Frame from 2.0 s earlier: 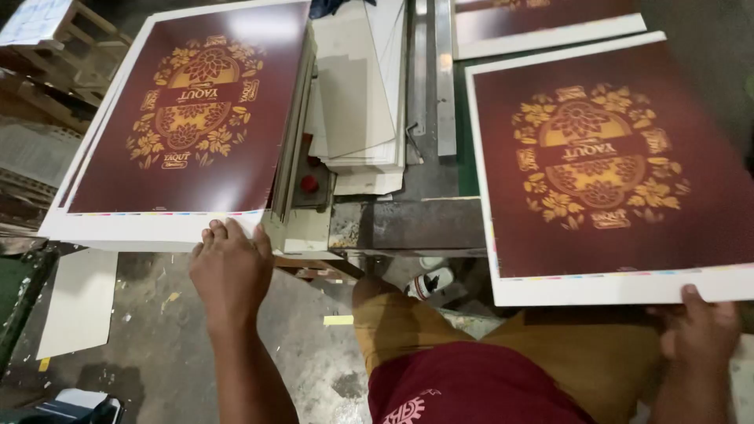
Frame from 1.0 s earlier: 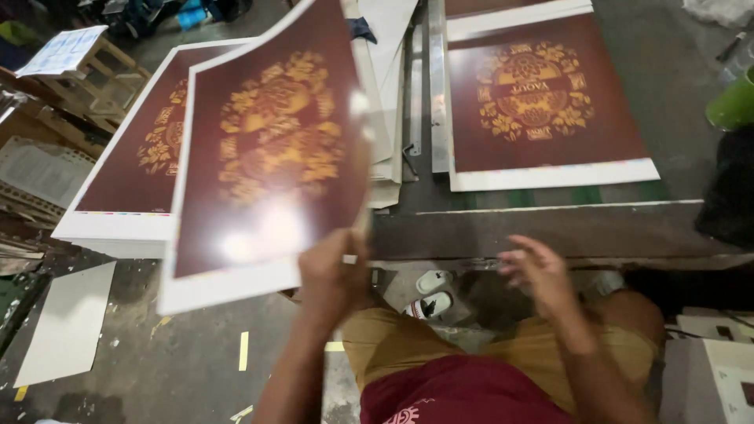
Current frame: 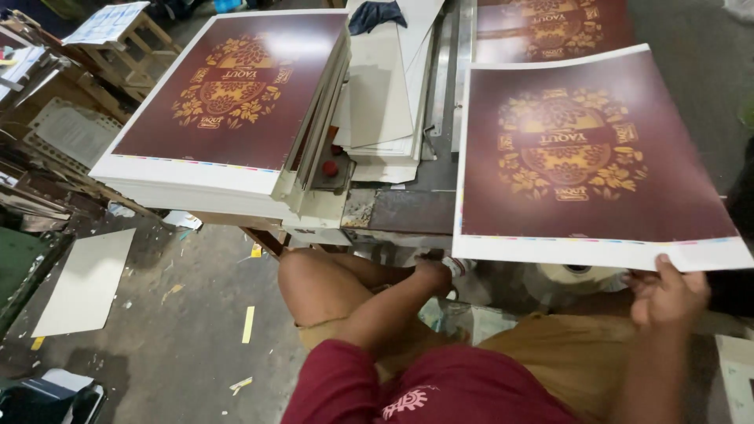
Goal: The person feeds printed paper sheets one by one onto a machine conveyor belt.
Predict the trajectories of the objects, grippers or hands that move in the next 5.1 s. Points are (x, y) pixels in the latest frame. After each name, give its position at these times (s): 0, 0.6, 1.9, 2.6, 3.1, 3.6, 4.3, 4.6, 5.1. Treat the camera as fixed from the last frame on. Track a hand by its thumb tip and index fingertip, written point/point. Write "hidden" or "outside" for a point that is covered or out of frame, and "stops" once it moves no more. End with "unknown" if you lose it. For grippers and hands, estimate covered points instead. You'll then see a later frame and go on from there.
maroon and gold printed sheet: (569, 143) (560, 155) outside outside hidden hidden hidden hidden hidden
maroon and gold printed sheet: (232, 80) (232, 80) (247, 80) (362, 88) (494, 75) (587, 73) outside stops
maroon and gold printed sheet: hidden hidden hidden hidden (281, 90) (304, 97) (341, 109) (450, 56) (581, 16)
left hand: (452, 290)/(439, 280) (481, 304)/(469, 286) (286, 197)/(280, 209) (477, 168)/(449, 179) (185, 101)/(185, 128) unknown
right hand: (656, 255)/(662, 243) (679, 274)/(692, 255) (589, 209)/(582, 198) (448, 238)/(441, 195) (570, 209)/(583, 198) (658, 192)/(672, 181) (586, 156)/(587, 152) (480, 228)/(473, 197) (661, 226)/(613, 210)

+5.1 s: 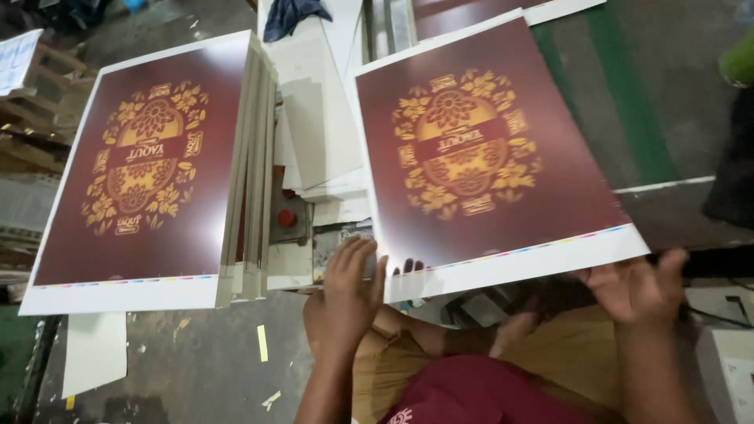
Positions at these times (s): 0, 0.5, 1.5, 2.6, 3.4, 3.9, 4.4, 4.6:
maroon and gold printed sheet: (462, 144) (510, 107) outside outside outside hidden hidden hidden
maroon and gold printed sheet: (144, 155) (144, 155) (90, 180) (490, 114) (485, 70) (358, 45) stops
maroon and gold printed sheet: hidden hidden hidden (114, 175) (128, 171) (96, 195) (308, 144) (425, 120)
left hand: (385, 264)/(378, 248) (231, 268)/(178, 264) (200, 280)/(194, 284) (232, 268)/(205, 265) (198, 279)/(192, 300) (139, 265)/(140, 280) (435, 266)/(421, 237) (310, 276)/(298, 248)
right hand: (638, 238)/(586, 215) (622, 221)/(638, 203) (566, 150)/(574, 141) (611, 217)/(617, 203) (596, 134)/(599, 126) (556, 220)/(552, 204) (448, 261)/(451, 244) (548, 228)/(548, 213)

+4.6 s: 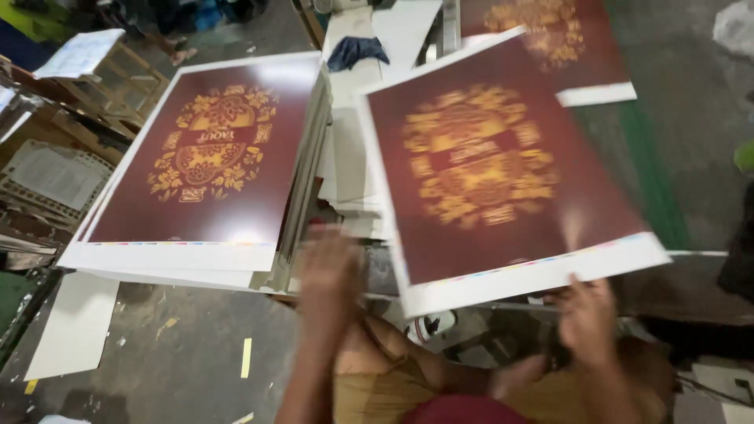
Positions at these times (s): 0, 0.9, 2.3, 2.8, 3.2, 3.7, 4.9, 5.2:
maroon and gold printed sheet: (477, 153) (559, 125) (534, 42) (534, 42) (534, 42) hidden hidden hidden
maroon and gold printed sheet: (212, 141) (274, 105) (456, 160) (572, 176) (555, 137) (534, 83) (534, 83) hidden
maroon and gold printed sheet: hidden (173, 154) (173, 154) (173, 154) (210, 141) (250, 160) (557, 182) (551, 162)
maroon and gold printed sheet: hidden hidden hidden hidden hidden (138, 154) (138, 154) (219, 135)
left hand: (355, 268)/(352, 239) (306, 229)/(264, 194) (319, 256)/(301, 246) (247, 252)/(220, 243) (225, 240)/(219, 255) (358, 250)/(356, 246) (250, 252)/(220, 254) (232, 243)/(223, 263)
right hand: (574, 275)/(575, 261) (622, 220)/(623, 211) (550, 262)/(553, 251) (683, 300)/(693, 287) (648, 228)/(649, 218) (525, 258)/(523, 243) (665, 308)/(673, 295) (641, 271)/(646, 259)

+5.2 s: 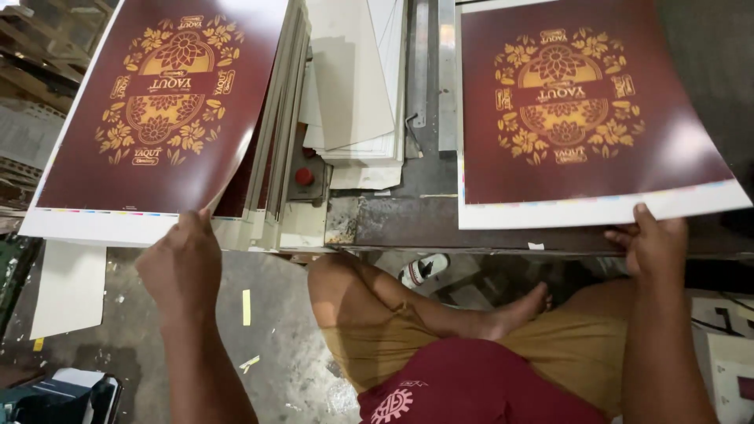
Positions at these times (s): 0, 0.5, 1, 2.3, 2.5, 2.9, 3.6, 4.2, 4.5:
maroon and gold printed sheet: (565, 97) (557, 11) (557, 11) hidden hidden hidden hidden hidden hidden
maroon and gold printed sheet: (163, 88) (215, 90) (362, 141) (576, 105) (566, 84) outside outside outside hidden
maroon and gold printed sheet: hidden (57, 109) (57, 109) (174, 85) (167, 97) (269, 77) (553, 91) (585, 147) (566, 115)
maroon and gold printed sheet: hidden hidden hidden hidden (228, 106) (228, 106) (222, 86) (241, 89) (250, 93)
left hand: (205, 213)/(199, 237) (342, 235)/(338, 230) (453, 241)/(437, 235) (162, 197)/(146, 230) (146, 199)/(140, 226) (366, 213)/(360, 211) (358, 231)/(325, 186) (258, 209)/(257, 196) (270, 211)/(269, 201)
right hand: (637, 206)/(642, 194) (571, 214)/(572, 198) (517, 236)/(513, 223) (647, 225)/(653, 213) (641, 194)/(639, 186) (530, 230)/(526, 214) (598, 224)/(599, 219) (686, 287)/(680, 286) (657, 241)/(660, 233)

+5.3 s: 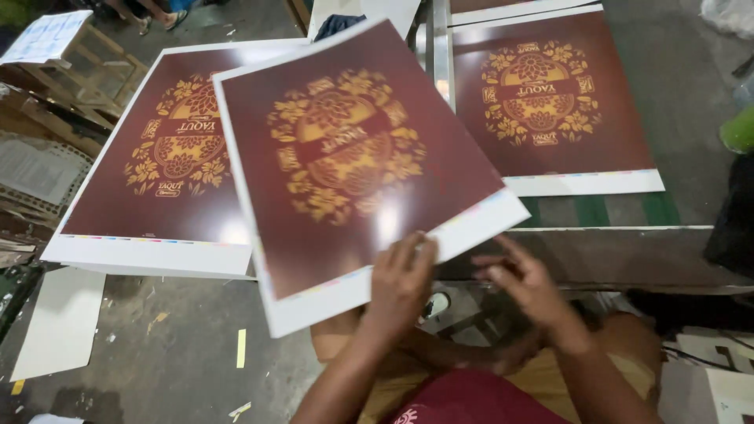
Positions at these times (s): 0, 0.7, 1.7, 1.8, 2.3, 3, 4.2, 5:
maroon and gold printed sheet: (348, 144) (536, 173) (551, 144) (551, 132) (572, 76) (572, 76) hidden hidden
maroon and gold printed sheet: (183, 135) (183, 135) (201, 128) (202, 129) (311, 162) (495, 158) (554, 122) (561, 68)
maroon and gold printed sheet: hidden hidden hidden hidden (205, 126) (205, 126) (283, 139) (439, 130)
left hand: (427, 266)/(430, 240) (243, 245)/(194, 241) (232, 245)/(218, 264) (209, 235)/(199, 256) (408, 247)/(404, 252) (304, 236)/(285, 220) (335, 237)/(323, 251) (493, 272)/(480, 246)
right hand: (498, 265)/(493, 241) (647, 294)/(654, 279) (630, 248)/(634, 239) (631, 243)/(632, 235) (492, 275)/(490, 253) (596, 271)/(603, 255) (643, 227)/(647, 219) (507, 280)/(507, 272)

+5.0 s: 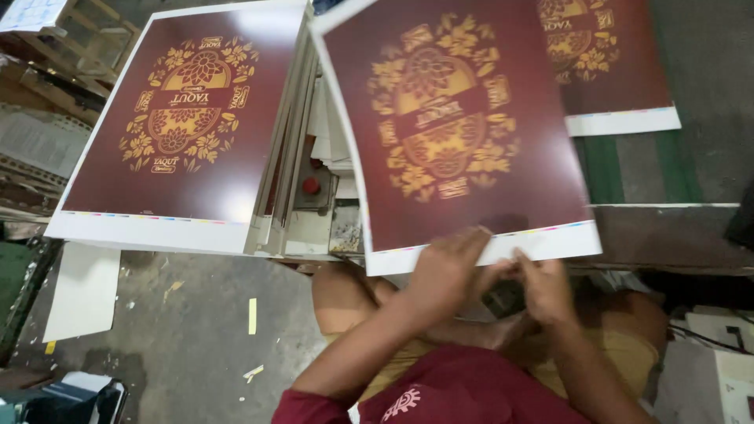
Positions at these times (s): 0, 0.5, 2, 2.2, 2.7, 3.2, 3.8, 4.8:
maroon and gold printed sheet: (442, 112) (551, 145) (541, 43) (541, 43) (541, 43) hidden hidden hidden
maroon and gold printed sheet: (186, 104) (186, 104) (372, 124) (406, 117) (520, 135) (574, 144) (556, 96) (546, 20)
maroon and gold printed sheet: hidden hidden (182, 101) (182, 101) (182, 101) (190, 98) (241, 125) (300, 116)
left hand: (499, 261)/(486, 233) (256, 228)/(210, 217) (490, 239)/(483, 240) (515, 258)/(505, 242) (264, 214)/(230, 201) (221, 221)/(206, 241) (325, 222)/(315, 233) (400, 234)/(400, 232)
right hand: (514, 265)/(515, 256) (661, 276)/(669, 260) (483, 276)/(484, 251) (497, 263)/(498, 267) (617, 258)/(621, 248) (676, 282)/(680, 273) (643, 206)/(644, 200) (526, 125)/(541, 102)

